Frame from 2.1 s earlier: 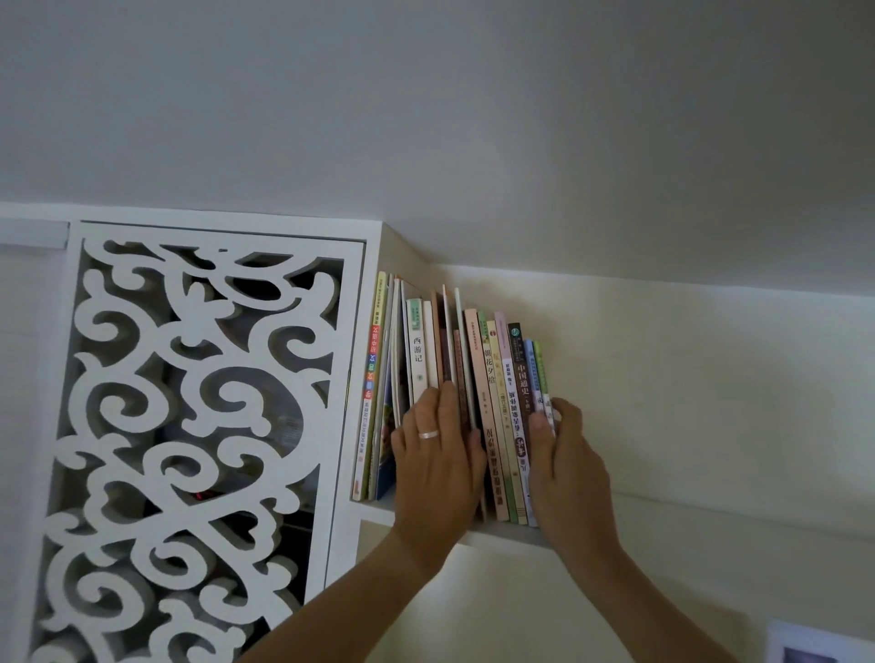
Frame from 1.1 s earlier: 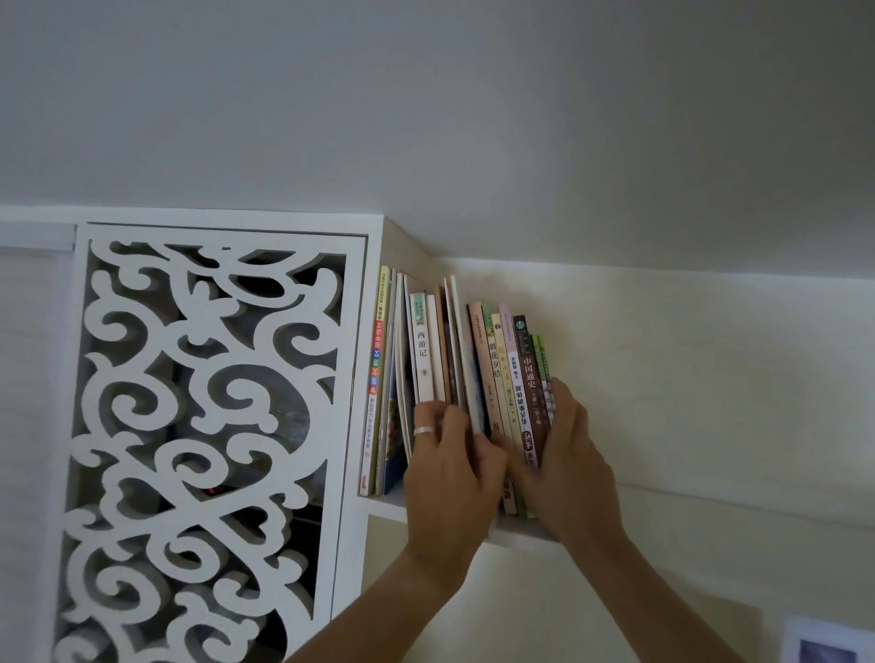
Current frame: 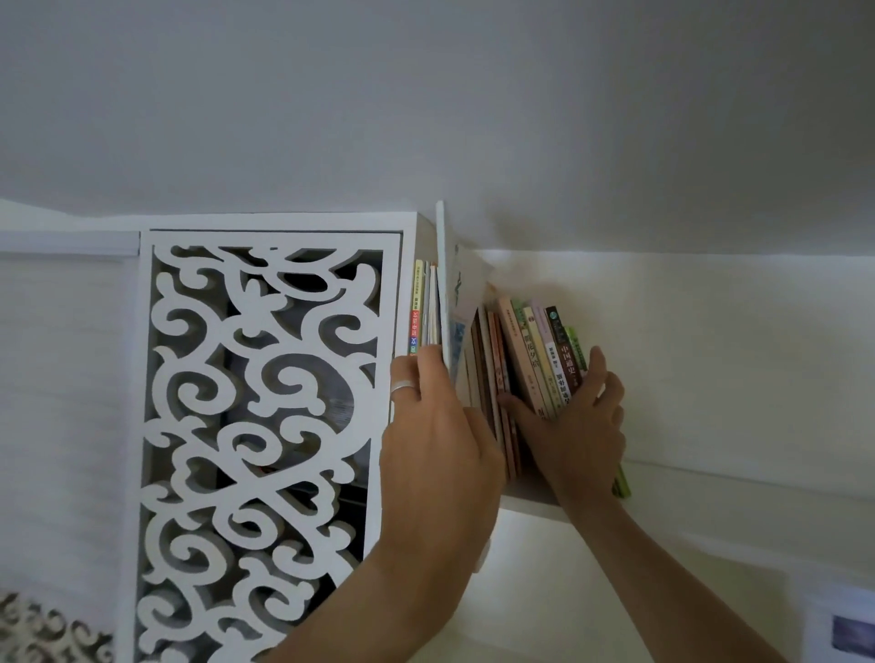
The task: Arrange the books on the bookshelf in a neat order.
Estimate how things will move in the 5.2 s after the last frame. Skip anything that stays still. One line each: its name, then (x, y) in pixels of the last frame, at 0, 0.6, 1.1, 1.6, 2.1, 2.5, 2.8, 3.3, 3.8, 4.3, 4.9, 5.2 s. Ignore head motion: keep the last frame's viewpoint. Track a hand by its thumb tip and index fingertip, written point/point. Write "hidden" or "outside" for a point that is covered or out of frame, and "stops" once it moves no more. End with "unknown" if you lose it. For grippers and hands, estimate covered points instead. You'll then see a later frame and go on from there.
thin white magazines with blue cover picture: (457, 349) (494, 353) (513, 341) (527, 337) (487, 344) (459, 335) (472, 330) (431, 360) (347, 376) (382, 361) (434, 355) (448, 343)
brown magazine with red title: (485, 327) (485, 327) (485, 327) (485, 327) hidden hidden hidden hidden hidden hidden (493, 283) (562, 358)
white paperback with red spine lettering: (466, 349) (466, 349) (466, 349) (466, 349) (466, 349) (466, 349) (466, 349) (466, 349) (466, 349) (466, 349) (501, 370) (554, 380)
white and green paperback: (463, 331) (463, 331) (463, 331) (463, 331) (463, 331) (463, 331) (463, 331) (463, 331) (463, 331) (463, 331) (487, 372) (531, 387)
bunch of pastel and dark-spined books: (547, 380) (560, 366) (621, 366) (611, 360) (585, 363) (530, 363) (531, 372) (533, 375) (527, 380) (531, 377) (554, 383) (597, 385)
bunch of small pink and orange books: (499, 390) (530, 366) (575, 378) (571, 365) (536, 376) (495, 356) (497, 373) (489, 383) (483, 375) (487, 376) (518, 368) hidden
left hand: (448, 401)/(453, 370) (490, 400)/(486, 367) (522, 385)/(507, 350) (551, 397)/(518, 354) (487, 367)/(473, 355) (450, 365)/(446, 350) (471, 372)/(458, 296) (415, 391)/(393, 308) (346, 392)/(309, 303) (370, 386)/(343, 294) (416, 366)/(387, 279) (423, 366)/(404, 276)
right hand: (503, 389)/(597, 352) (512, 384)/(587, 320) (562, 388)/(658, 326) (558, 387)/(648, 325) (538, 373)/(624, 322) (500, 370)/(565, 327) (498, 395)/(557, 339) (501, 409)/(553, 347) (438, 393)/(549, 343) (453, 392)/(552, 345) (478, 388)/(564, 325) (510, 393)/(610, 326)

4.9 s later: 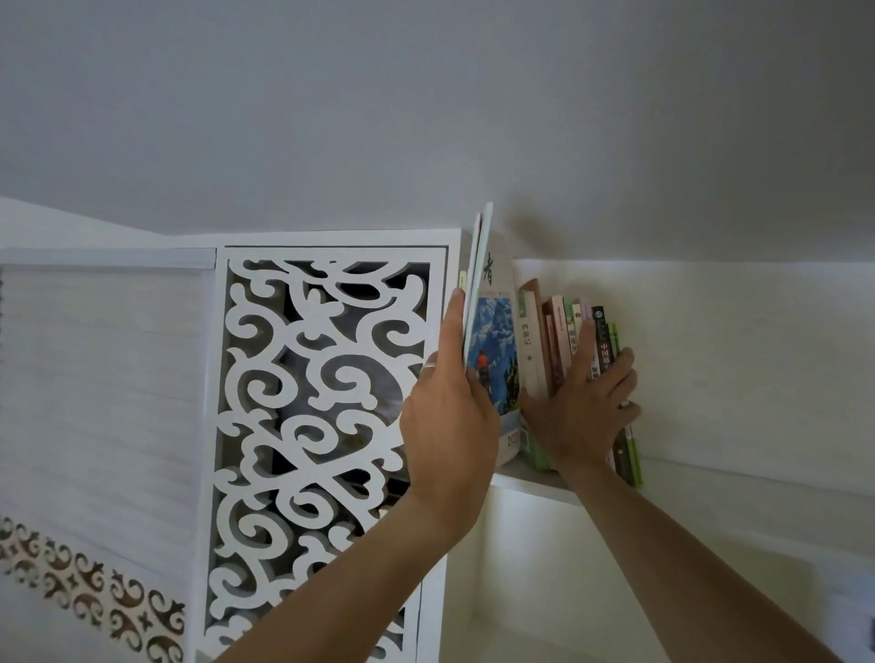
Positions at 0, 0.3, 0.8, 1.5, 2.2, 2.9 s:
thin white magazines with blue cover picture: (492, 353) (493, 343) (515, 346) (493, 332) (492, 369) (492, 369)
brown magazine with red title: (535, 294) (590, 357) (576, 360) (553, 363) (526, 369) (526, 369)
white paperback with red spine lettering: (540, 369) (586, 378) (569, 380) (547, 382) (511, 378) (511, 378)
white and green paperback: (530, 369) (562, 382) (553, 379) (531, 378) (501, 377) (501, 377)
bunch of pastel and dark-spined books: (588, 383) (642, 388) (649, 376) (610, 377) (572, 364) (595, 371)
bunch of small pink and orange books: (554, 369) hidden hidden hidden (529, 370) (542, 379)
left hand: (466, 365)/(446, 291) (469, 366)/(456, 288) (530, 379)/(498, 336) (540, 388)/(504, 345) (532, 385)/(507, 344) (559, 363)/(544, 309)
right hand: (516, 388)/(596, 330) (546, 392)/(641, 331) (541, 389)/(628, 333) (580, 430)/(644, 369) (539, 443)/(584, 394) (552, 439)/(598, 387)

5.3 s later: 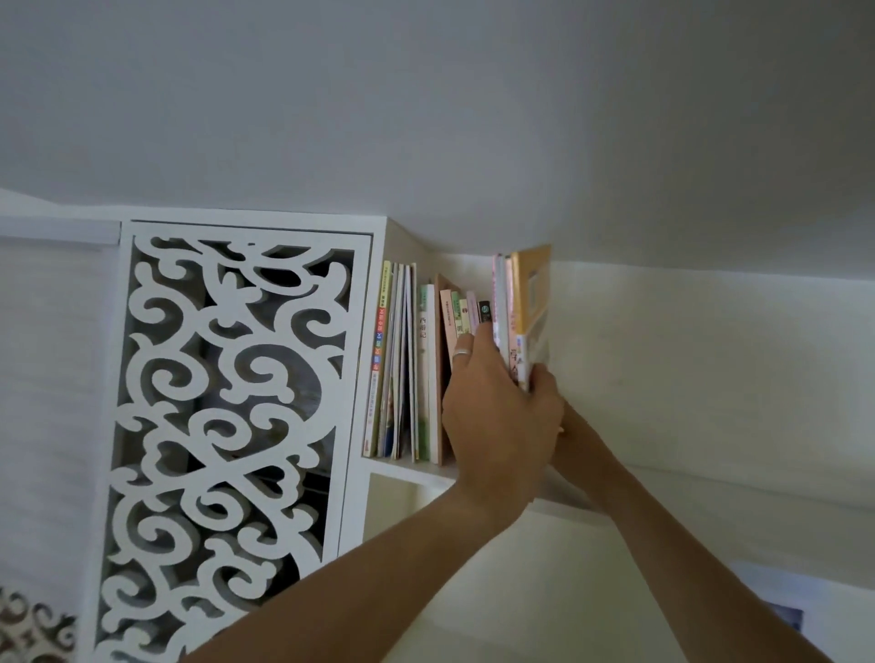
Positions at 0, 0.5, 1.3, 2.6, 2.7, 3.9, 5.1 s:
bunch of small pink and orange books: (521, 335) (526, 377) (537, 385) (565, 365) (561, 347) (548, 383) (527, 392)
small book with colorful cartoon cover: hidden (521, 351) (527, 379) (551, 365) (551, 368) (541, 357) (520, 388)
left hand: (536, 353)/(506, 322) (547, 383)/(511, 355) (521, 408)/(520, 360) (545, 408)/(535, 403) (575, 431)/(548, 407) (538, 391)/(523, 340) (510, 401)/(484, 349)
right hand: (533, 427)/(523, 403) (543, 453)/(526, 424) (538, 441)/(541, 411) (596, 394)/(549, 401) (603, 391)/(548, 394) (526, 459)/(548, 390) (518, 446)/(530, 392)

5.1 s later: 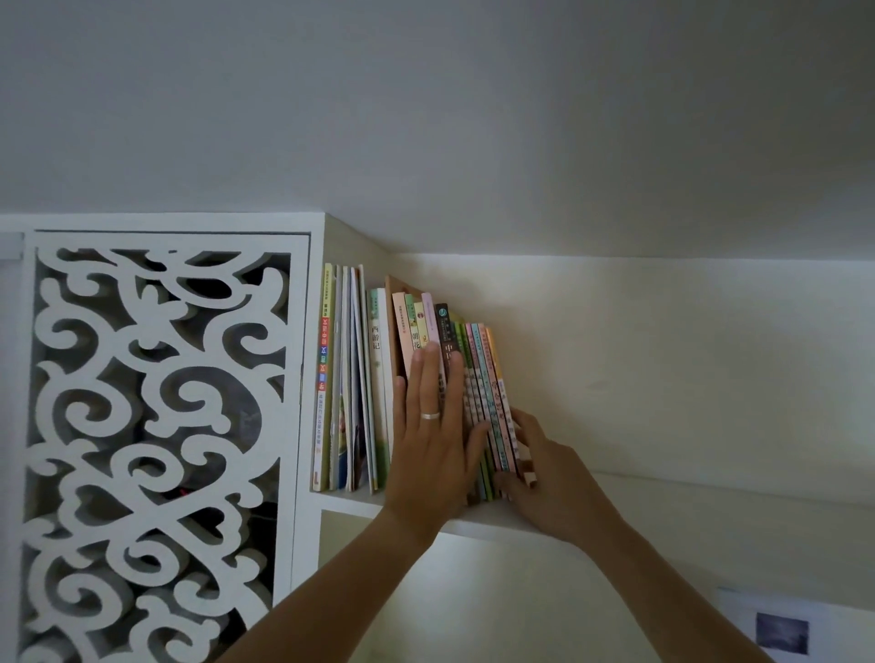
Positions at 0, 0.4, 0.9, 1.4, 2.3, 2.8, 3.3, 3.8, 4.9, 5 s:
white paperback with red spine lettering: (384, 376) (384, 376) (384, 376) (384, 376) (398, 380) (387, 343) (384, 377) (409, 428) (380, 399) (388, 402)
bunch of pastel and dark-spined books: (428, 383) (428, 383) (448, 394) (447, 392) (447, 392) (456, 390) (455, 394) (451, 394) stops
bunch of small pink and orange books: (498, 403) (497, 398) (502, 396) (497, 386) (498, 390) stops
small book with colorful cartoon cover: (488, 403) (488, 403) (493, 396) (490, 386) (491, 390) stops
left hand: (478, 416)/(446, 359) (477, 418)/(446, 362) (431, 427)/(411, 373) (430, 429)/(427, 375) (437, 436)/(414, 419) (434, 391)/(418, 376) (416, 421)/(411, 409) (464, 525)/(423, 386) (399, 355)/(405, 361) (412, 359)/(410, 359)
right hand: (490, 467)/(502, 403) (476, 450)/(501, 404) (465, 466)/(517, 395) (424, 469)/(518, 375) (436, 460)/(514, 383) (431, 465)/(509, 386) stops

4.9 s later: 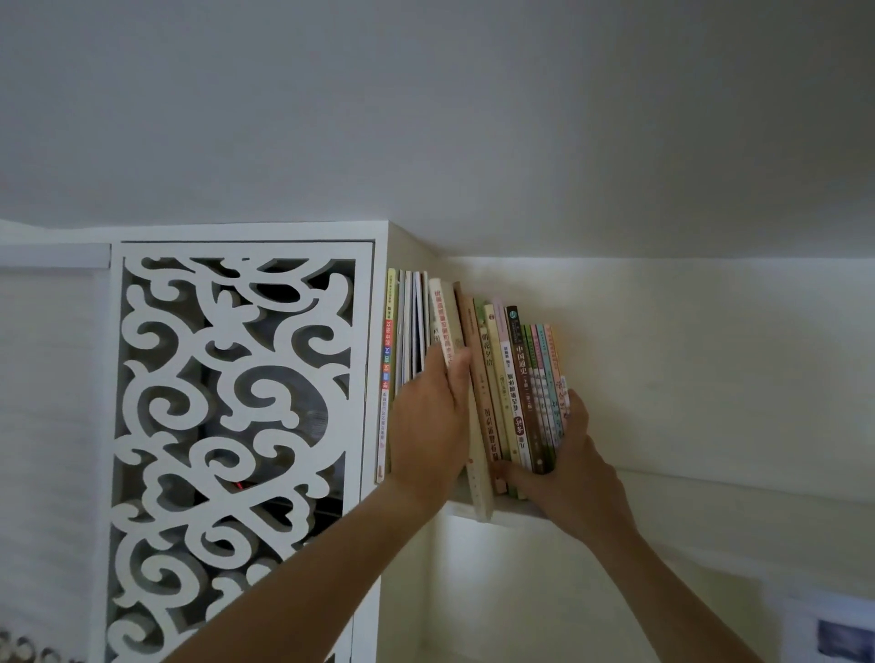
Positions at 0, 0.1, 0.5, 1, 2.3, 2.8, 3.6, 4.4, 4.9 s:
brown magazine with red title: (465, 335) (465, 335) (465, 335) (465, 335) (465, 360) (492, 368) (536, 367) (491, 390) (457, 348)
white paperback with red spine lettering: (459, 396) (464, 400) (460, 391) (454, 361) stops
bunch of pastel and dark-spined books: (509, 394) (508, 397) (507, 392) (504, 390) (518, 383) (537, 383) (576, 384) (568, 382) (565, 381)
bunch of small pink and orange books: (551, 390) (551, 392) (550, 388) (550, 386) (563, 378) (584, 376) (626, 372) (621, 381) (618, 377)
small book with colorful cartoon cover: (548, 390) (548, 392) (549, 388) (548, 386) (563, 373) (583, 373) (625, 365) (618, 374) (616, 370)
left hand: (467, 356)/(469, 361) (478, 359)/(472, 359) (472, 359)/(437, 323) (472, 390)/(458, 376) (474, 418)/(468, 398) (489, 419)/(484, 399) (514, 400)/(519, 388) (491, 385)/(498, 374) (414, 352)/(430, 345)
right hand: (491, 465)/(563, 387) (492, 464)/(564, 386) (490, 464)/(564, 386) (490, 465)/(565, 387) (485, 434)/(589, 366) (499, 423)/(610, 367) (523, 434)/(641, 370) (515, 422)/(602, 376) (522, 423)/(603, 378)

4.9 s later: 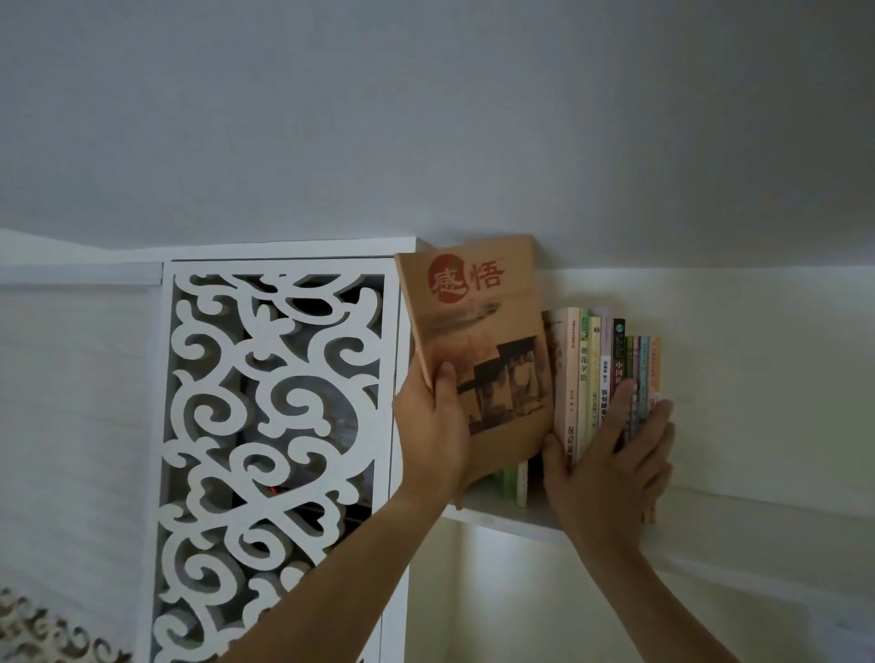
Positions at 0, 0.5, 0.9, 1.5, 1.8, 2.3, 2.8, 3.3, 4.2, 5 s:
brown magazine with red title: (481, 362) (473, 353) (472, 354) (484, 361) (472, 374) (468, 375) (450, 351) stops
white paperback with red spine lettering: (522, 478) (526, 423) (529, 378) (548, 387) (549, 389) (537, 402) (483, 389) (478, 369) stops
white and green paperback: (509, 478) (516, 449) (522, 425) (531, 387) (526, 388) (516, 400) (466, 382) (463, 359) stops
bunch of pastel and dark-spined books: (592, 394) (576, 398) (571, 396) (589, 399) (588, 393) (577, 403) (518, 398) (519, 403) stops
bunch of small pink and orange books: (647, 390) (630, 398) (623, 398) (639, 395) (638, 390) (629, 397) (567, 393) (567, 399) stops
small book with colorful cartoon cover: (644, 383) (628, 384) (618, 389) (637, 388) (637, 383) (628, 394) (565, 389) (566, 399) (568, 399) (562, 402)
left hand: (441, 364)/(456, 357) (426, 356)/(440, 349) (432, 347)/(442, 335) (481, 363)/(479, 349) (491, 421)/(467, 377) (482, 422)/(478, 367) (490, 410)/(459, 362) (511, 425)/(483, 366) (511, 425)/(488, 377) (519, 355)/(503, 315)
right hand: (549, 435)/(631, 391) (482, 475)/(597, 393) (508, 432)/(613, 383) (525, 451)/(630, 384) (528, 464)/(628, 391) (533, 446)/(658, 389) (494, 429)/(583, 397) (511, 487)/(562, 407) (519, 493)/(568, 393) (511, 490)/(558, 400)

